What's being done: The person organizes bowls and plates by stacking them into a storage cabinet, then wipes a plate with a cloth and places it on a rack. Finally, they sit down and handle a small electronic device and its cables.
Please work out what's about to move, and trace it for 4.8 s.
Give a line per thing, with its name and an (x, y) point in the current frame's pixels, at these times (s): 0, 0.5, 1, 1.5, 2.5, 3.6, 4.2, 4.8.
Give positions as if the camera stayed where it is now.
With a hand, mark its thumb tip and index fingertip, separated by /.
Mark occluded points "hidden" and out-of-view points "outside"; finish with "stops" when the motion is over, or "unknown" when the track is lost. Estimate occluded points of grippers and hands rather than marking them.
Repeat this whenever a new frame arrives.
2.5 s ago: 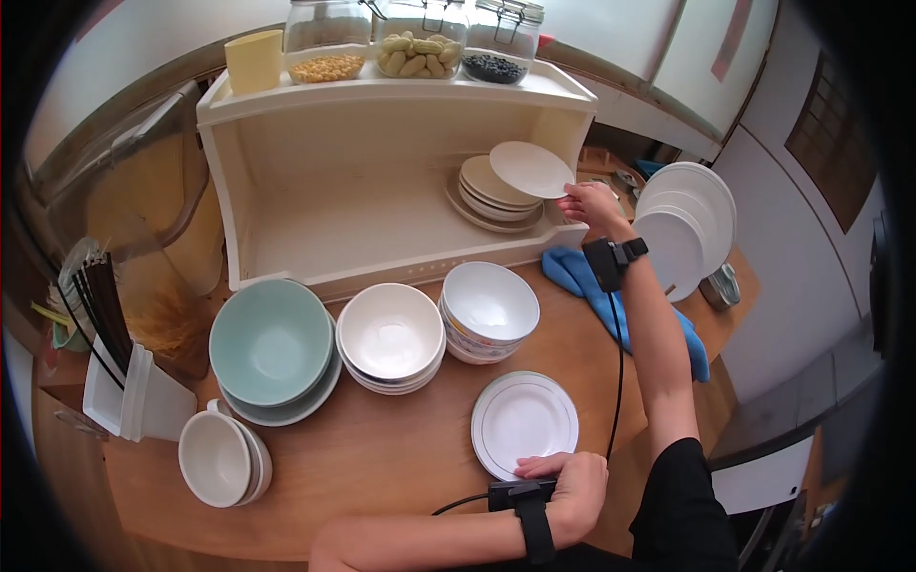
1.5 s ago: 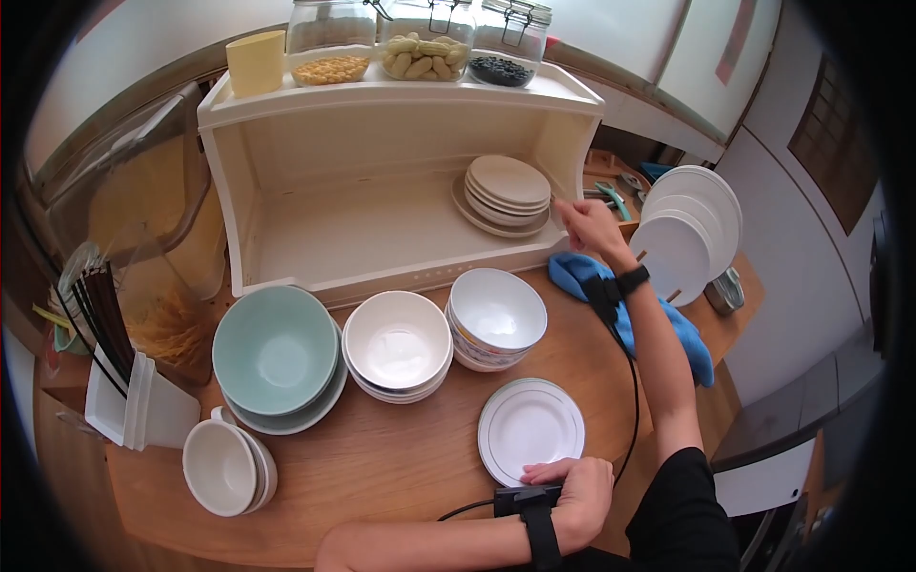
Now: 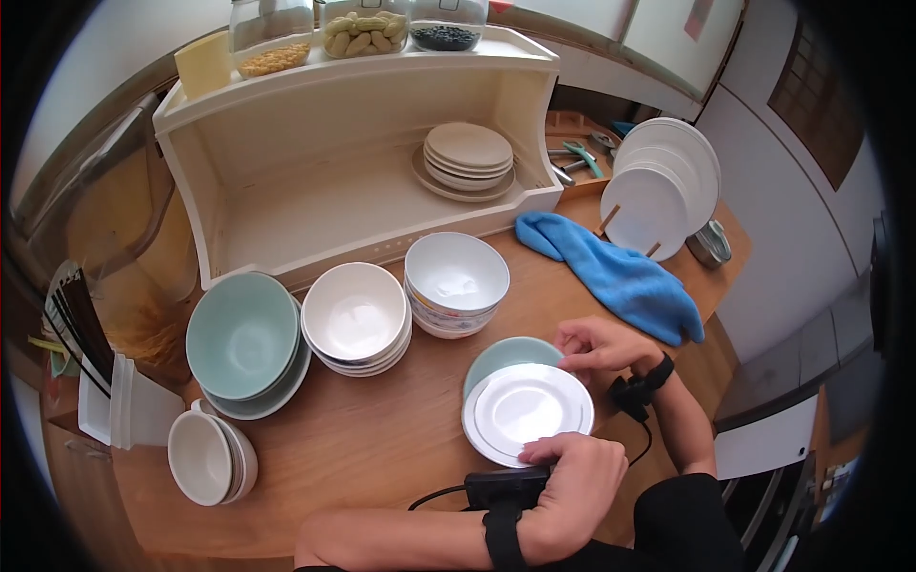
small mint green plate: (511, 363) (593, 204) (483, 140) (473, 139) (468, 138) hidden hidden hidden
small white plate with thin rim line: (530, 413) (540, 413) (521, 408) (518, 403) (539, 401) (480, 137) (471, 138) (472, 137)
left hand: (569, 459)/(553, 448) (574, 458)/(563, 451) (560, 451)/(541, 436) (552, 448)/(534, 432) (569, 453)/(556, 445) (580, 445)/(572, 435) (571, 447)/(565, 439) (519, 377)/(500, 345)
right hand: (562, 365)/(562, 358) (635, 214)/(635, 214) (518, 142)/(519, 146) (504, 146)/(516, 161) (571, 361)/(576, 367) (515, 138)/(517, 158) (504, 143)/(518, 166) (504, 228)/(508, 261)

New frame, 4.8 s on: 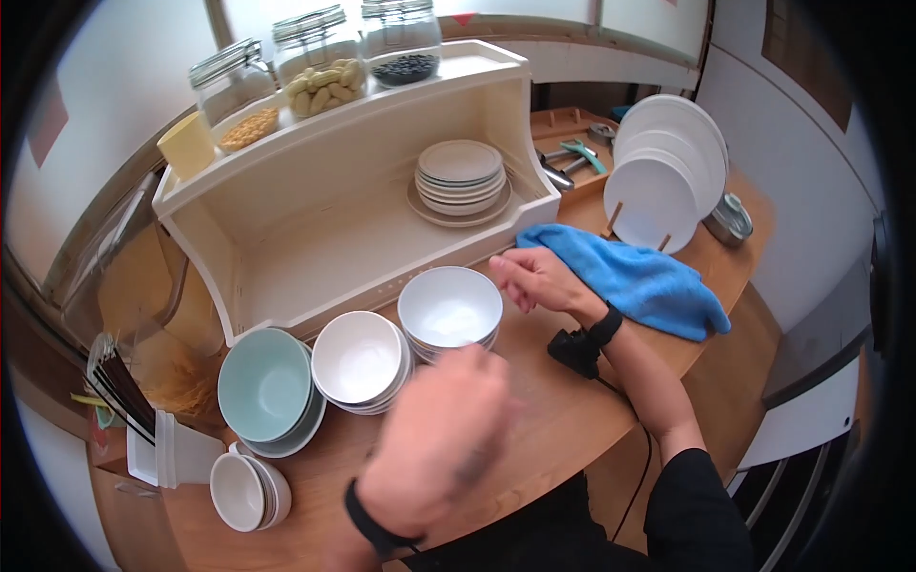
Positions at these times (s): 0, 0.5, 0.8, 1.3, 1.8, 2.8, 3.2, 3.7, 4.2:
white bowl with red flower print: (464, 359) (464, 359) (464, 359) (470, 357) (452, 227) (374, 234) stops
white bowl with blue floral band: (465, 348) (465, 348) (465, 348) (478, 336) (476, 337) (470, 338) (472, 330) (464, 330) (467, 336)
white patterned bowl: (449, 307) (453, 305) (452, 305) (453, 293) (464, 356) (411, 297) (423, 282) (436, 286) (438, 291)
left hand: (506, 410)/(485, 381) (444, 362)/(438, 324) (457, 360)/(456, 346) (465, 355)/(449, 344) (472, 452)/(456, 448) (421, 369)/(414, 364) (438, 358)/(422, 348) (446, 358)/(428, 317) (447, 340)/(420, 316)
right hand: (492, 256)/(503, 286) (495, 272)/(505, 313) (491, 282)/(497, 316) (488, 296)/(489, 313) (489, 229)/(482, 227) (444, 215)/(436, 278) (455, 221)/(428, 280) (457, 235)/(434, 280) (451, 245)/(424, 276)

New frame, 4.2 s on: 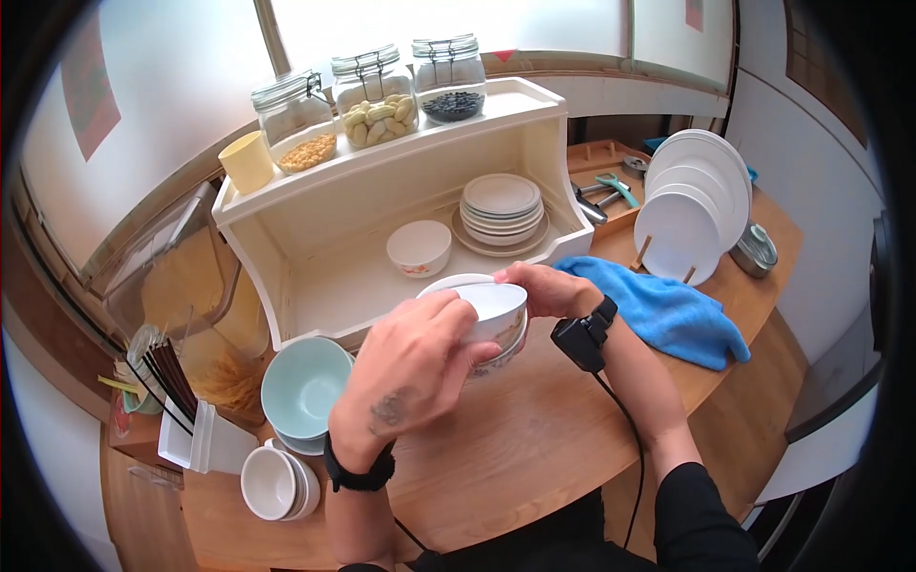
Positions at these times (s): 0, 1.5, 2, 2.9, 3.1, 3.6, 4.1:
white bowl with red flower print: (419, 247) (419, 247) (419, 247) (419, 247) (419, 247) (419, 247) (420, 266)
white bowl with blue floral band: (501, 355) (421, 236) (386, 261) stops
white patterned bowl: (479, 310) (309, 294) (347, 284) (418, 229) (409, 232) stops
left hand: (485, 352)/(463, 330) (344, 331)/(316, 331) (378, 329)/(356, 324) (329, 345)/(306, 325) (327, 343)/(304, 324) (328, 349)/(309, 332) (335, 348)/(314, 334)
right hand: (491, 272)/(466, 298) (442, 231)/(451, 236) (409, 222)/(412, 244) (439, 213)/(452, 219) (408, 228)/(433, 198) (390, 249)/(414, 201) (409, 263)/(414, 193)

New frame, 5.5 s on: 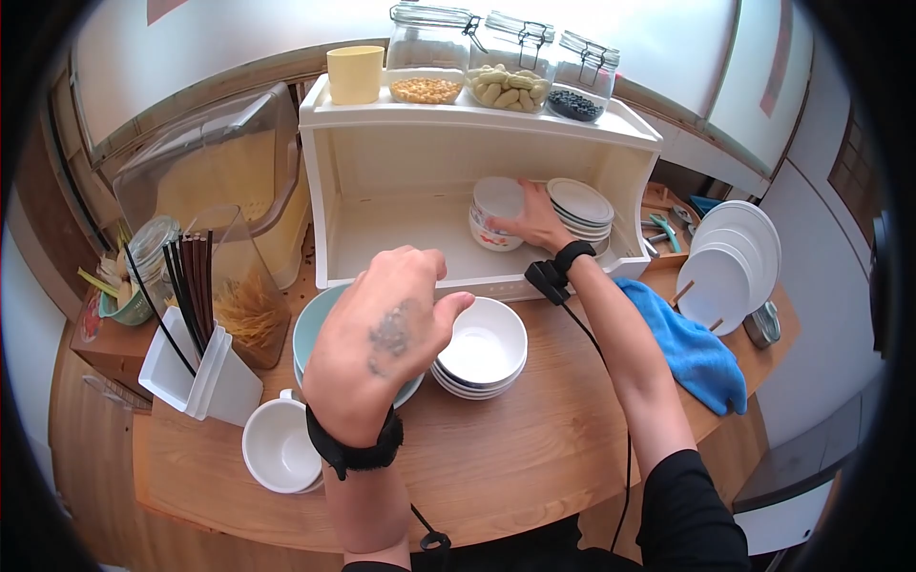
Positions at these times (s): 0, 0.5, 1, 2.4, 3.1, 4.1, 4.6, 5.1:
plain white bowl: (478, 395) (478, 395) (478, 395) (478, 395) (478, 395) (478, 395) (494, 362) (530, 172)
stack of small white bowls: (481, 343) (481, 343) (481, 343) (491, 346) (486, 343) (482, 359) (463, 344) (502, 365)
left hand: (459, 299)/(433, 283) (457, 298)/(432, 280) (467, 293)/(437, 276) (506, 386)/(496, 302) (513, 379)/(486, 301) (528, 360)/(475, 300) (522, 337)/(454, 282) (540, 366)/(492, 303)
right hand: (487, 223)/(513, 169) (492, 225)/(514, 169) (493, 216)/(516, 175) (537, 336)/(501, 302) (509, 315)/(493, 337) (512, 320)/(500, 348) (522, 343)/(510, 352) (556, 185)/(550, 199)

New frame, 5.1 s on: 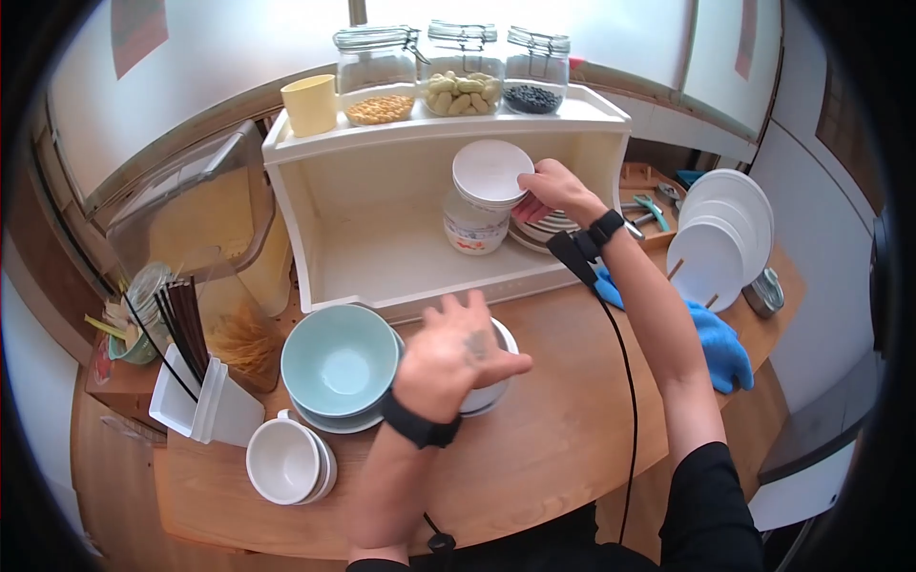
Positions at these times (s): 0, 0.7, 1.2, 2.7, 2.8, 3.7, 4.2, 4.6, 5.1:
plain white bowl: (492, 174) (476, 191) (477, 193) (515, 176) hidden hidden hidden hidden hidden
stack of small white bowls: (481, 369) (486, 379) (489, 380) (524, 226) (514, 192) (480, 186) (482, 184) stops
left hand: (516, 367)/(464, 309) (529, 389)/(494, 335) (529, 393)/(493, 340) (458, 278)/(424, 246) (463, 262)/(434, 230) (449, 203)/(438, 186) (469, 183)/(450, 173) (495, 202)/(462, 177) (499, 211)/(465, 173)
right hand: (521, 183)/(518, 198) (508, 192)/(514, 207) (506, 190)/(512, 205) (527, 277)/(537, 222) (514, 236)/(525, 186) (490, 204)/(506, 160) (515, 180)/(506, 170) (509, 207)/(509, 167) (508, 219)/(507, 168)

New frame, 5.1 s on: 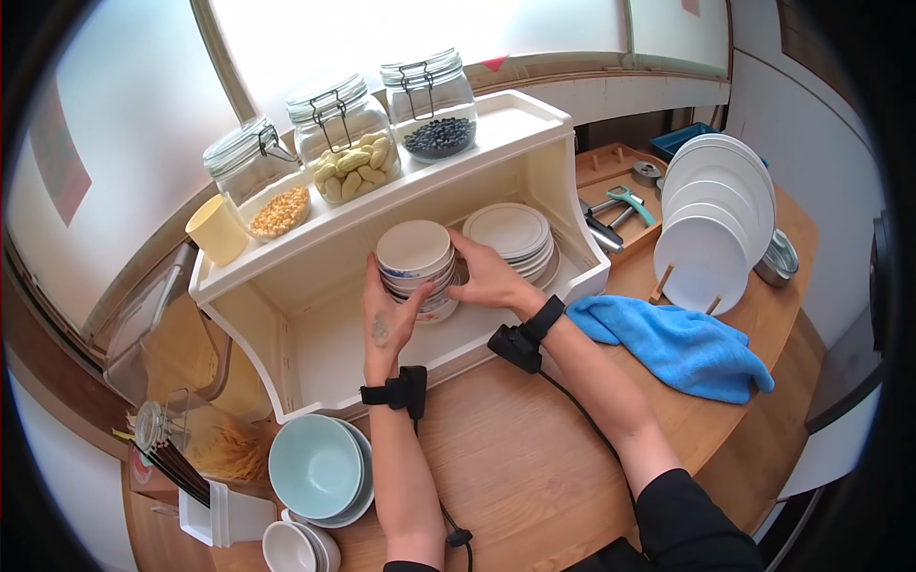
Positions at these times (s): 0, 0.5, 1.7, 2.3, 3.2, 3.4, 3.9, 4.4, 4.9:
right hand: (448, 288)/(436, 227) (444, 286)/(437, 225) (441, 289)/(437, 230) (440, 294)/(434, 234) (432, 283)/(438, 227) (429, 286)/(437, 228) (460, 274)/(439, 222) (461, 269)/(439, 222) (430, 279)/(425, 244)

